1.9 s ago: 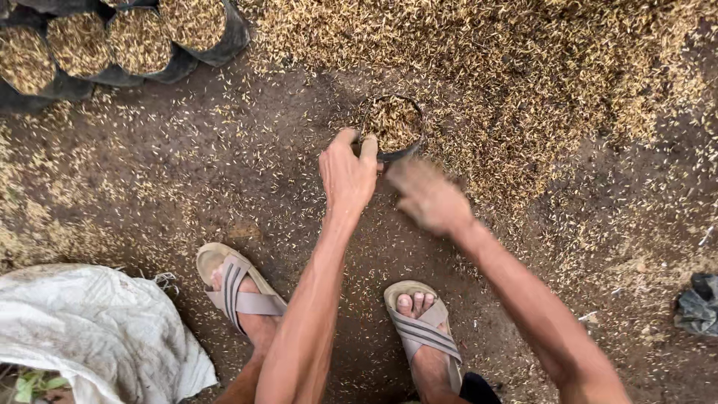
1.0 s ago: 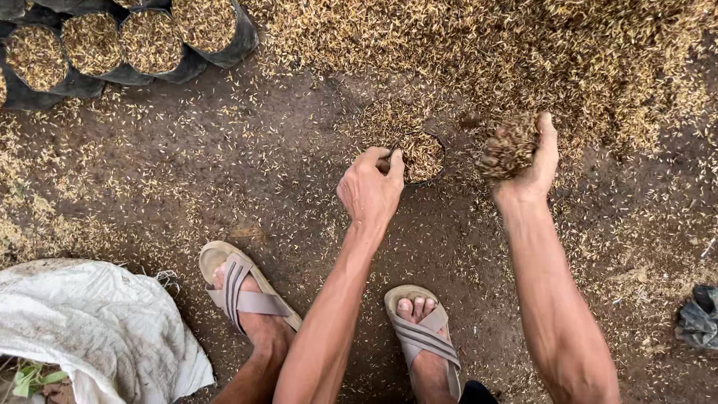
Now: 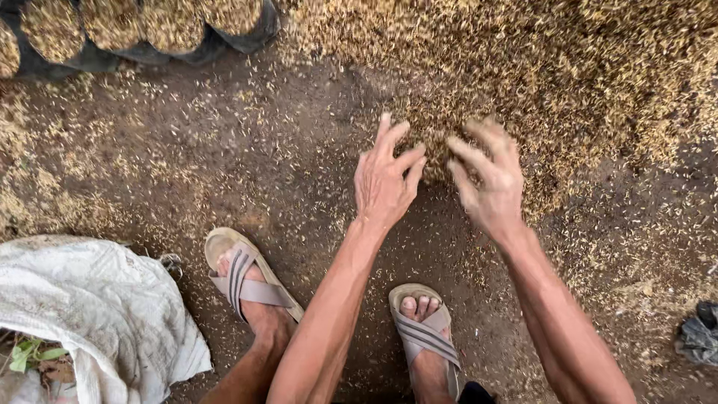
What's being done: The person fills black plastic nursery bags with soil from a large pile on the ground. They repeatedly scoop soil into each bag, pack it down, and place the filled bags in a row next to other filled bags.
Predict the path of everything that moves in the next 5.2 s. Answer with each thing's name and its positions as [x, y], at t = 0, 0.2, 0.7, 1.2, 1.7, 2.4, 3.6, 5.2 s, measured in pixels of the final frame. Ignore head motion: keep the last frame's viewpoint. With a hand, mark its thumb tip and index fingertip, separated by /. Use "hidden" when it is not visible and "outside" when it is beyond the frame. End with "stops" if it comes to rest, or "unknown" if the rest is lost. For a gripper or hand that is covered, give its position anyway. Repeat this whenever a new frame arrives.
black nursery bag filled with soil: [434, 159] [430, 162] [436, 157] [434, 157] [443, 153] [439, 154] [400, 147] [226, 14]
left hand: [421, 160]/[424, 149] [420, 163]/[422, 154] [413, 155]/[408, 153] [420, 156]/[406, 150] [439, 134]/[427, 128] [418, 141]/[407, 126] [365, 143]/[366, 124] outside
right hand: [450, 162]/[450, 143] [442, 164]/[435, 148] [452, 153]/[459, 156] [435, 161]/[456, 135] [438, 161]/[454, 133] [452, 139]/[454, 129] [425, 135]/[414, 125] [246, 2]/outside

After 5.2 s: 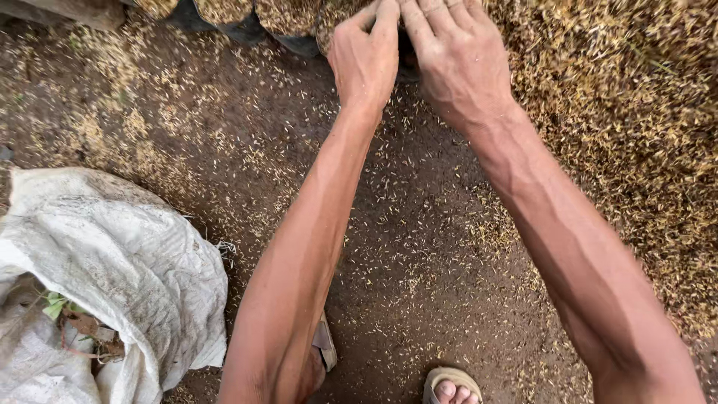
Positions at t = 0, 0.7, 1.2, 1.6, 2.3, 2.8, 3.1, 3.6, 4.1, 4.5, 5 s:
black nursery bag filled with soil: [404, 39] [431, 4] stops
empty dusty black nursery bag: outside outside outside outside outside hidden outside outside [657, 310] [627, 295] [693, 367]
left hand: outside [527, 215]/[519, 193] [498, 319]/[478, 302] [447, 280]/[424, 259] outside/[640, 399] unknown
right hand: [432, 36]/outside [404, 260]/[414, 230] [591, 364]/[596, 367] outside outside unknown

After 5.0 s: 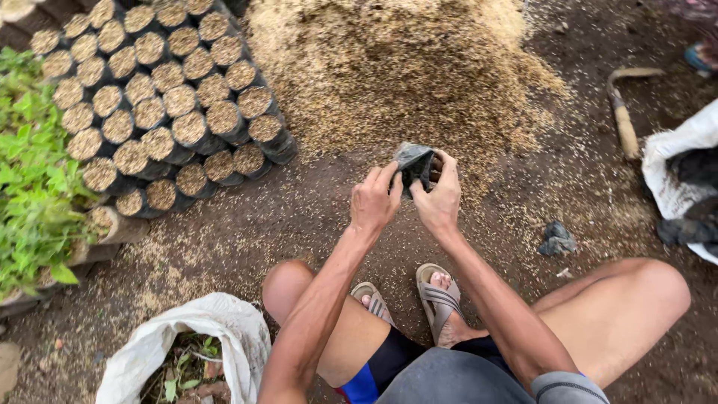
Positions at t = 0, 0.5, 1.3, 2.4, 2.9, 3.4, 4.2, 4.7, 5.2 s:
empty dusty black nursery bag: [414, 166] [474, 193] [483, 179] [409, 187] [404, 176] [414, 172] [406, 170] [406, 177] [435, 180]
left hand: [398, 176]/[394, 163] [454, 185]/[453, 177] [476, 182]/[479, 173] [395, 196]/[399, 185] [388, 195]/[385, 171] [397, 195]/[386, 165] [390, 189]/[369, 162] [387, 175]/[389, 163] [411, 167]/[408, 146]
right hand: [414, 179]/[436, 152] [483, 207]/[496, 191] [477, 216]/[479, 216] [395, 181]/[392, 181] [391, 167]/[390, 168] [398, 166]/[399, 157] [390, 174]/[387, 164] [416, 193]/[418, 174] [467, 179]/[473, 171]

